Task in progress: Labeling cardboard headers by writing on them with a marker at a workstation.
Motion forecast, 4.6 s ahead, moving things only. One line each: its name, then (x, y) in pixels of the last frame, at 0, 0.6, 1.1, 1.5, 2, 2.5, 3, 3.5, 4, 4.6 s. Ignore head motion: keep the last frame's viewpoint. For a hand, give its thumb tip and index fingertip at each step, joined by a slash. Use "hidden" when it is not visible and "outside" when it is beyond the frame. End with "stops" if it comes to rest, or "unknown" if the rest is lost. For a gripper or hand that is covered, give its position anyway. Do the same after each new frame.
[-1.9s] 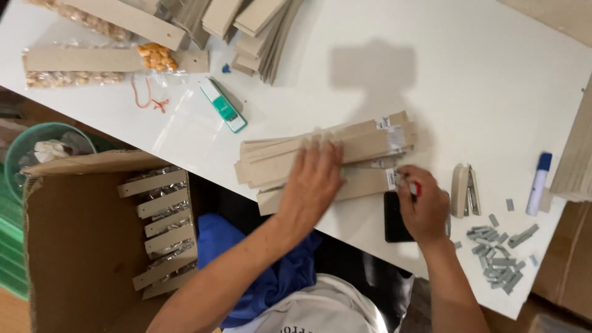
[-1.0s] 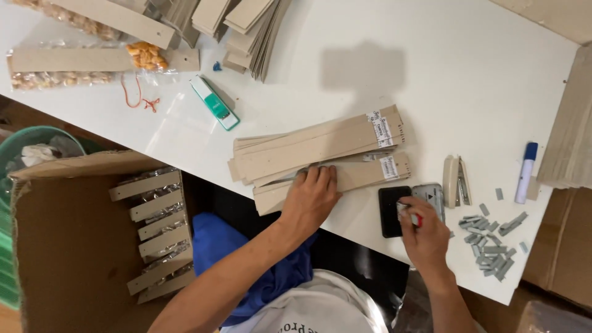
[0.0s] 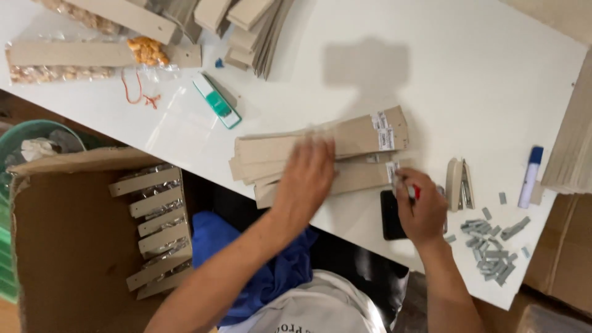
small date stamp with red handle: (409, 189) (410, 198) (405, 215) (400, 174) (407, 180) (422, 205) (412, 222) (403, 181) (409, 217) (406, 217)
left hand: (335, 173)/(332, 144) (336, 168)/(330, 138) (339, 183)/(337, 163) (329, 191)/(329, 172) (336, 172)/(326, 145) (336, 188)/(337, 174) (351, 201)/(346, 176) (345, 203)/(342, 173) (345, 178)/(339, 152) (346, 196)/(339, 171)
right hand: (399, 182)/(406, 182) (398, 193)/(407, 191) (401, 213)/(406, 211) (396, 170)/(402, 171) (396, 173)/(405, 174) (416, 197)/(426, 198) (403, 218)/(411, 220) (398, 175)/(403, 178) (400, 212)/(409, 212) (396, 211)/(407, 212)

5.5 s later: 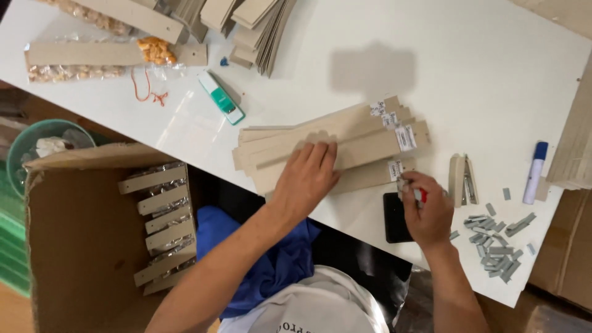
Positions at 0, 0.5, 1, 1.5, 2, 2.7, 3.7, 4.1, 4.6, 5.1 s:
small date stamp with red handle: (413, 191) (408, 177) (417, 219) (397, 172) (409, 215) (411, 217) (410, 177) (423, 206) (403, 169) (411, 190)
labeled cardboard strip: (340, 155) (299, 115) (302, 111) stops
left hand: (338, 173)/(334, 145) (334, 162)/(324, 132) (327, 167)/(333, 148) (330, 188)/(332, 175) (335, 167)/(343, 147) (338, 192)/(335, 171) (347, 185)/(346, 159) (344, 191)/(343, 165) (336, 189)/(335, 167) (338, 164)/(334, 136)
right hand: (404, 186)/(412, 187) (399, 169)/(406, 170) (410, 215)/(408, 213) (392, 166)/(397, 167) (400, 210)/(409, 212) (405, 213)/(412, 215) (404, 171)/(411, 172) (411, 201)/(421, 201) (398, 165)/(405, 164) (399, 184)/(408, 182)

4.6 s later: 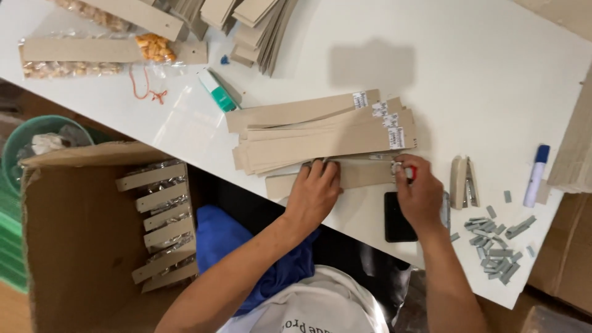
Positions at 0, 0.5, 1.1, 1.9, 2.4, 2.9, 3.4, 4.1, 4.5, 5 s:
small date stamp with red handle: (404, 171) (412, 193) (411, 214) (411, 211) (412, 180) (413, 198) (433, 187) (436, 223) (400, 218) (426, 213)
ink pad tin with hinged lid: (409, 217) (409, 217) (409, 217) (409, 217) (409, 217) (409, 217) (409, 217) (409, 217) (404, 223) (424, 224)
labeled cardboard strip: hidden hidden hidden hidden hidden (349, 183) (349, 183) (354, 193) (345, 211) hidden
left hand: (336, 191)/(336, 169) (339, 166)/(335, 138) (340, 184)/(337, 169) (343, 169)/(340, 137) (334, 188)/(334, 170) (341, 163)/(333, 137) (350, 215)/(355, 195) (336, 209)/(346, 183) (312, 222)/(324, 200) (306, 168)/(309, 135)
right hand: (399, 168)/(406, 166) (401, 186)/(409, 185) (404, 211)/(411, 212) (404, 207)/(413, 207) (405, 176)/(415, 172) (406, 191)/(415, 189) (437, 185)/(447, 183) (448, 227)/(459, 227) (379, 230)/(413, 226) (406, 228)/(442, 227)

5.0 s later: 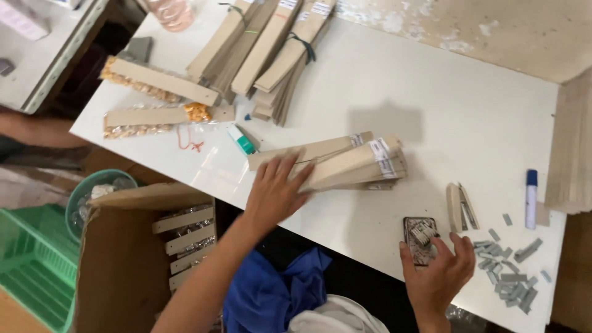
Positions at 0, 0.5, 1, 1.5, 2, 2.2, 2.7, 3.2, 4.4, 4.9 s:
loose pile of labeled cardboard strips: (333, 166) (331, 170) (359, 93) (360, 73) (351, 83) stops
thick bundle of cardboard strips: (571, 143) (571, 143) (571, 143) outside (376, 160) (318, 202) (291, 250) (296, 259) (316, 194) (330, 194)
green rubber band: hidden hidden hidden hidden hidden hidden (241, 293) (241, 293) (310, 264) (294, 287)
left hand: (310, 193)/(310, 165) (316, 203)/(325, 161) (358, 123)/(357, 84) (372, 102)/(353, 64) (417, 136)/(365, 126) (341, 185)/(328, 160) (309, 255)/(309, 211) (315, 263)/(321, 231) (301, 170)/(314, 160) (348, 183)/(339, 150)
right hand: (404, 245)/(436, 241) (330, 207)/(341, 186) (415, 191)/(436, 170) outside (364, 228)/(399, 209) (357, 232)/(355, 222) (344, 223)/(344, 221) (423, 189)/(423, 190) (318, 282)/(320, 286) outside

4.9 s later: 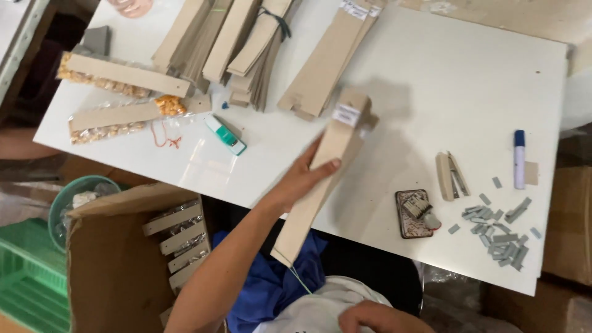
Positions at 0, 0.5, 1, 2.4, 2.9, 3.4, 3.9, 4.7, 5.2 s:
thick bundle of cardboard strips: (322, 176) (357, 169) (388, 182) (437, 115) (508, 73) (502, 80) stops
thin stack of labeled cardboard strips: hidden hidden hidden (349, 182) (358, 177) (329, 189) (292, 229) (302, 183) (322, 186)
green rubber band: (294, 273) hidden hidden (211, 176) stops
left hand: (338, 163)/(326, 129) (381, 155)/(357, 123) (373, 195)/(388, 163) (441, 137)/(409, 102) (363, 209)/(369, 153) (331, 200)/(343, 171) (271, 255)/(260, 213) (259, 209)/(240, 185) (300, 203)/(282, 176)
right hand: outside outside (241, 183)/(253, 182) (372, 204)/(406, 167) (498, 107)/(495, 101) (359, 194)/(354, 170) (323, 243)/(322, 208) (355, 189)/(352, 157) (420, 195)/(432, 179)

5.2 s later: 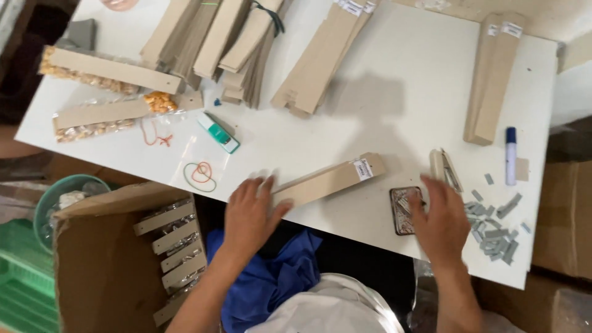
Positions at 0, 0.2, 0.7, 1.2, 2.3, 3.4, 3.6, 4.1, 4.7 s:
small date stamp with red handle: (410, 206) (407, 204) (463, 211) (403, 219) (408, 223) (408, 225) (413, 221) (392, 190) (409, 217)
thin stack of labeled cardboard strips: (313, 186) (309, 192) (311, 190) (319, 196) (327, 203) stops
labeled cardboard strip: hidden hidden hidden hidden hidden hidden hidden (325, 204) (323, 168)
left hand: (290, 203)/(272, 176) (336, 200)/(324, 158) (338, 193)/(334, 168) (347, 198)/(342, 178) (346, 205)/(348, 182) (350, 208)/(354, 181) (359, 213)/(352, 178) (350, 208)/(346, 187) (350, 180)/(342, 151)
right hand: (410, 193)/(422, 178) (387, 219)/(417, 194) (445, 213)/(459, 197) (402, 227)/(399, 207) (401, 216)/(409, 212) (403, 224)/(409, 215) (403, 212)/(412, 211) (384, 182)/(391, 183) (399, 209)/(408, 209)

